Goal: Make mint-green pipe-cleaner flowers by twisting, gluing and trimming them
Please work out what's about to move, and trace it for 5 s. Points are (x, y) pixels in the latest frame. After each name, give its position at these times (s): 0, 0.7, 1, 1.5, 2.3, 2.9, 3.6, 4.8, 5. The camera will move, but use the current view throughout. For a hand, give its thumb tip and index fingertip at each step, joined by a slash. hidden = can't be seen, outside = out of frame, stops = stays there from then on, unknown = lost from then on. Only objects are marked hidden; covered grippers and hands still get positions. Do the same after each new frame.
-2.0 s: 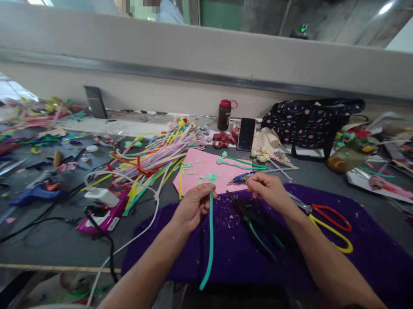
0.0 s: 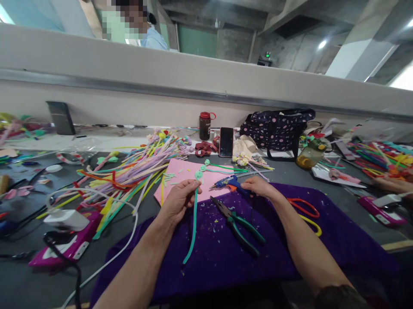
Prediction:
mint-green pipe-cleaner flower with long stem: (196, 215) (197, 216) (195, 215) (188, 212) (184, 213) (183, 209) (183, 210) (191, 210) (192, 210)
left hand: (200, 183)/(199, 188) (202, 184)/(201, 191) (200, 184)/(200, 191) (190, 179)/(190, 186) (185, 179)/(186, 186) (182, 177)/(185, 180) (194, 182)/(194, 186) (201, 184)/(203, 193) (201, 184)/(203, 193)
right hand: (241, 186)/(245, 193) (238, 186)/(244, 191) (234, 186)/(241, 191) (216, 174)/(217, 178) (196, 177)/(197, 177) (196, 193)/(193, 193) (206, 187)/(204, 187) (206, 187)/(207, 189) (206, 184)/(210, 189)

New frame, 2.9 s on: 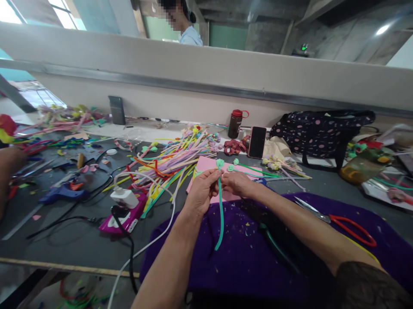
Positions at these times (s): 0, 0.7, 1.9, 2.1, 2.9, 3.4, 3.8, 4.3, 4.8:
mint-green pipe-cleaner flower with long stem: (221, 204) (220, 205) (229, 207) (230, 207) (231, 209) stops
left hand: (223, 173)/(223, 176) (233, 179)/(231, 183) (240, 182)/(240, 191) (240, 182)/(241, 192) (243, 184)/(243, 193) (240, 182)/(242, 193) (244, 184)/(244, 194) (241, 185)/(242, 194) (241, 185)/(242, 187)
right hand: (226, 189)/(223, 188) (244, 186)/(240, 186) (245, 186)/(244, 187) (246, 183)/(247, 188) (246, 185)/(247, 189) (244, 184)/(244, 188) (247, 185)/(249, 190) (245, 182)/(247, 187) (248, 182)/(249, 185)

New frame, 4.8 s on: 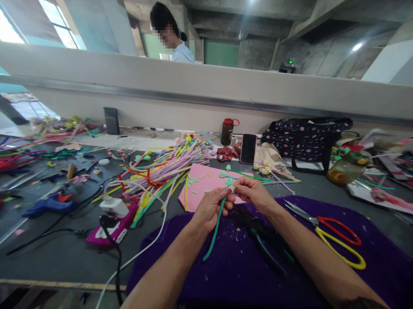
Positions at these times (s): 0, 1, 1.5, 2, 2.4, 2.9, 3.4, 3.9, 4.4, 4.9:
mint-green pipe-cleaner flower with long stem: (219, 216) (219, 216) (222, 212) (233, 216) (222, 217) (221, 215) (218, 213) (222, 215) (222, 216) (224, 218)
blue hot glue gun with orange trigger: hidden hidden hidden hidden (252, 189) (250, 190) (268, 169) (259, 178) (262, 182) (256, 191)
left hand: (229, 191)/(231, 192) (231, 190)/(231, 194) (226, 186)/(229, 189) (229, 190)/(231, 189) (225, 186)/(227, 186) (223, 187)/(226, 185) (216, 183)/(219, 182) (219, 183)/(221, 184) (222, 185)/(224, 187) (224, 186)/(226, 188)
right hand: (236, 187)/(237, 190) (233, 192)/(235, 196) (231, 195)/(234, 199) (232, 193)/(233, 196) (257, 179)/(254, 182) (258, 201)/(261, 198) (266, 188)/(265, 182) (264, 198)/(260, 191) (263, 201)/(257, 204) (253, 206)/(247, 200)

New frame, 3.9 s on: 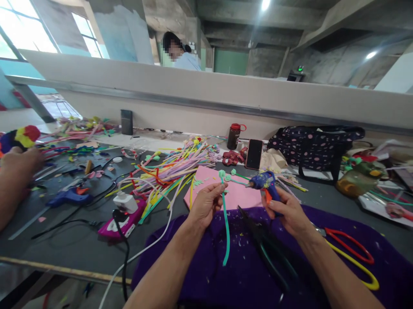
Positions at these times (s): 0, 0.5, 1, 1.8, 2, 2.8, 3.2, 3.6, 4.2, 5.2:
blue hot glue gun with orange trigger: (265, 183) (269, 188) (262, 196) (261, 193) (260, 194) (261, 194) (258, 195) (259, 195) (260, 196) (269, 191)
left hand: (225, 186)/(227, 187) (228, 188)/(230, 190) (230, 189)/(231, 191) (231, 190)/(233, 193) (231, 191)/(234, 194) (233, 191)/(234, 195) (230, 190)/(231, 194) (232, 192)/(233, 195) (232, 191)/(233, 195) (229, 189)/(230, 192)
right hand: (270, 203)/(265, 196) (268, 206)/(263, 209) (258, 211)/(253, 204) (259, 208)/(257, 210) (259, 208)/(257, 211) (259, 208)/(256, 203) (257, 212)/(254, 209) (258, 211)/(255, 206) (259, 211)/(256, 207) (264, 205)/(259, 201)

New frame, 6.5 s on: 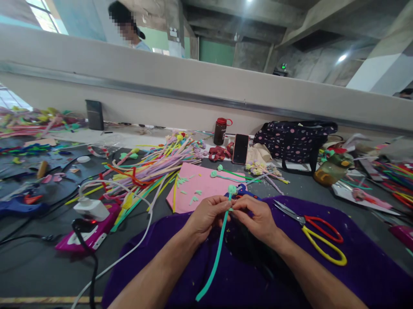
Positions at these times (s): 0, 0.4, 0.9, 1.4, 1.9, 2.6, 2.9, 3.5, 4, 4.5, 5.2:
mint-green pipe-cleaner flower with long stem: (221, 239) (208, 238) (204, 238) (204, 238) (204, 237) (204, 234) (203, 230) (205, 231) (205, 230) (227, 218) (238, 224)
left hand: (232, 203)/(231, 208) (234, 214)/(235, 218) (232, 219)/(234, 224) (232, 218)/(234, 224) (231, 218)/(234, 224) (231, 211)/(233, 218) (229, 209)/(232, 217) (232, 213)/(232, 222) (232, 211)/(233, 221) (226, 195)/(231, 195) (225, 195)/(226, 194)
right hand: (236, 213)/(234, 214) (251, 200)/(246, 202) (248, 208)/(246, 211) (248, 208)/(245, 211) (247, 208)/(245, 213) (251, 202)/(242, 199) (245, 212)/(240, 187) (241, 215)/(234, 205) (241, 218)/(235, 198) (234, 208)/(230, 209) (232, 205)/(235, 211)

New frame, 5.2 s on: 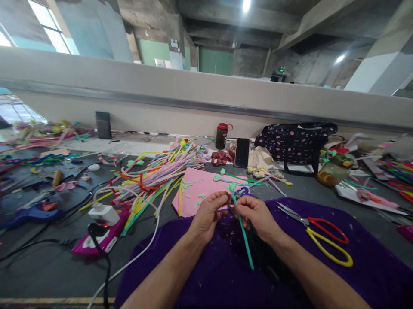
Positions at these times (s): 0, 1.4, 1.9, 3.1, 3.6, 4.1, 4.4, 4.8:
mint-green pipe-cleaner flower with long stem: (242, 225) (240, 230) (212, 222) (211, 244) (211, 243) (212, 245) (212, 242) (216, 223)
left hand: (228, 197)/(229, 196) (234, 203)/(233, 206) (219, 192)/(217, 194) (241, 223)/(238, 227) (241, 222)/(238, 227) (241, 219)/(239, 225) (240, 216)/(237, 221) (229, 199)/(228, 203)
right hand: (235, 207)/(238, 213) (235, 210)/(237, 217) (247, 208)/(248, 212) (247, 224)/(239, 215) (245, 224)/(240, 216) (253, 204)/(243, 193) (252, 196)/(245, 194) (247, 229)/(252, 224)

